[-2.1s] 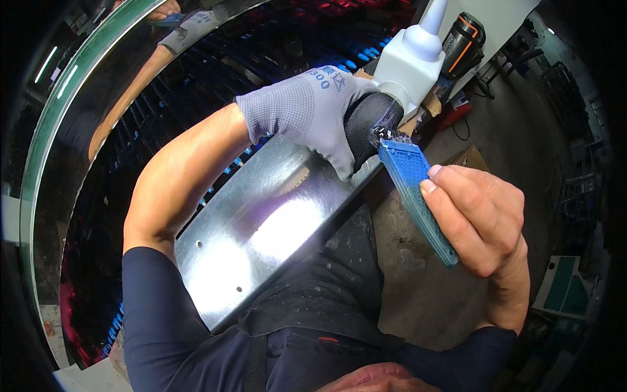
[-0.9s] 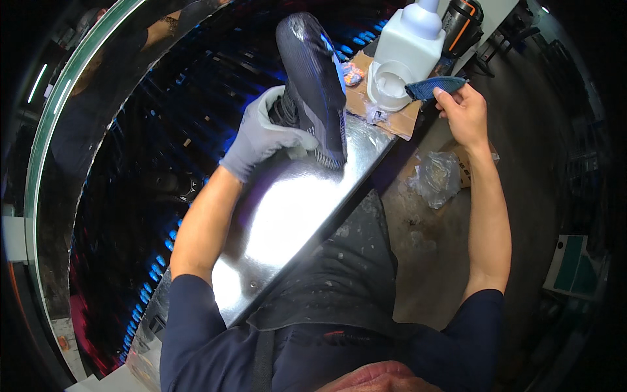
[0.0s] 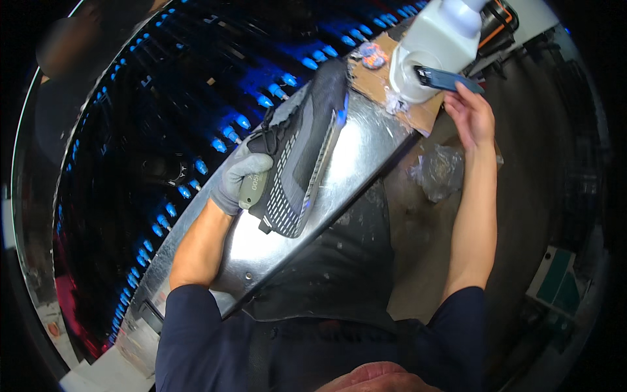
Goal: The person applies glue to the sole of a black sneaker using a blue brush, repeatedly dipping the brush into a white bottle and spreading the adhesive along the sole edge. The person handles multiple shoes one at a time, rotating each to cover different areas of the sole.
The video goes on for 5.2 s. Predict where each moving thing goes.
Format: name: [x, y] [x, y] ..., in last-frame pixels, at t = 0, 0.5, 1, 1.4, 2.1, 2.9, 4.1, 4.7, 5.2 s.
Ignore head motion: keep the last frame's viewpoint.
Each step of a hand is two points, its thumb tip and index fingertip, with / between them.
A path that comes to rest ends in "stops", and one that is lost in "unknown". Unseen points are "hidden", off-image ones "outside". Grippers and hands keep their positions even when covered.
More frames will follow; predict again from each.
black sneaker on a last: [302, 152] [308, 165] [308, 166] [308, 161] [308, 155] [311, 153] [323, 140] [328, 130] [325, 109]
blue glue brush: [448, 81] [418, 131] [424, 108] [425, 129] [388, 174] [388, 173] [410, 168] [425, 171] [448, 178]
left hand: [266, 160]/[292, 130] [268, 182]/[297, 143] [269, 179]/[299, 139] [267, 175]/[298, 138] [274, 159]/[299, 128] [286, 149]/[312, 122] [286, 119]/[328, 117] [279, 112]/[307, 95] [274, 81]/[300, 70]
right hand: [456, 83]/[450, 85] [431, 139]/[420, 127] [435, 112]/[425, 106] [430, 137]/[426, 130] [398, 180]/[399, 167] [390, 184]/[393, 175] [414, 187]/[411, 174] [431, 189]/[430, 171] [451, 198]/[449, 177]

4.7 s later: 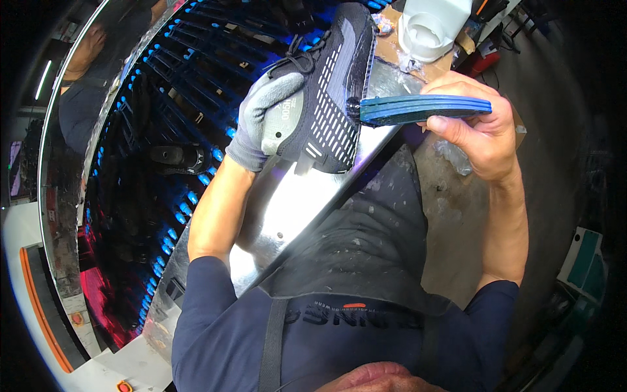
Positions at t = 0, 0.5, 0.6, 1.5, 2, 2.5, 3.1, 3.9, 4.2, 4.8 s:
black sneaker on a last: [331, 93] [327, 77] [328, 78] [314, 66] [312, 67] [328, 81] [298, 129] [218, 102] hidden hidden
blue glue brush: [421, 109] [443, 110] [445, 113] [418, 122] [414, 130] [431, 125] [366, 85] [382, 83] [374, 97] [374, 95]
left hand: [284, 82]/[307, 65] [277, 57]/[299, 46] [280, 54]/[303, 46] [305, 65]/[310, 41] [264, 38]/[295, 31] [284, 66]/[295, 47] [251, 126]/[290, 114] [197, 103]/[211, 93] [194, 85]/[190, 77] [194, 85]/[183, 80]
right hand: [431, 125]/[427, 109] [451, 129]/[443, 106] [456, 129]/[445, 103] [441, 127]/[430, 109] [433, 134]/[426, 113] [451, 135]/[445, 106] [373, 100]/[377, 83] [391, 89]/[381, 93] [382, 102]/[374, 107] [382, 100]/[375, 104]

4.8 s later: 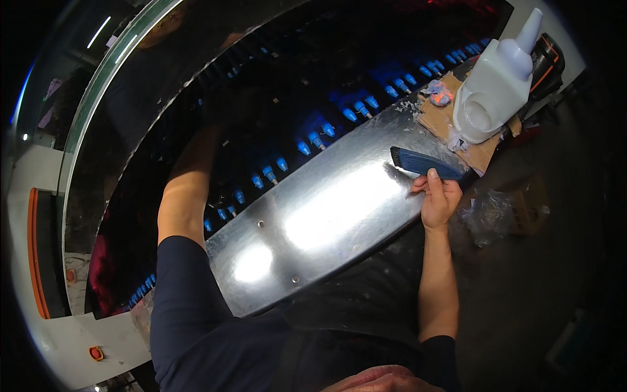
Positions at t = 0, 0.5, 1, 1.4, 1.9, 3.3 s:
blue glue brush: [426, 165] [429, 164] [457, 151] [509, 126] [500, 114] [476, 99]
left hand: [249, 99]/[239, 89] [344, 179]/[339, 157] [373, 227]/[375, 200] [372, 229]/[377, 203] [373, 228]/[377, 202] [368, 217]/[377, 195]
right hand: [432, 170]/[424, 172] [438, 169]/[428, 173] [472, 157]/[462, 153] [528, 131]/[515, 129] [505, 107]/[507, 107] unknown

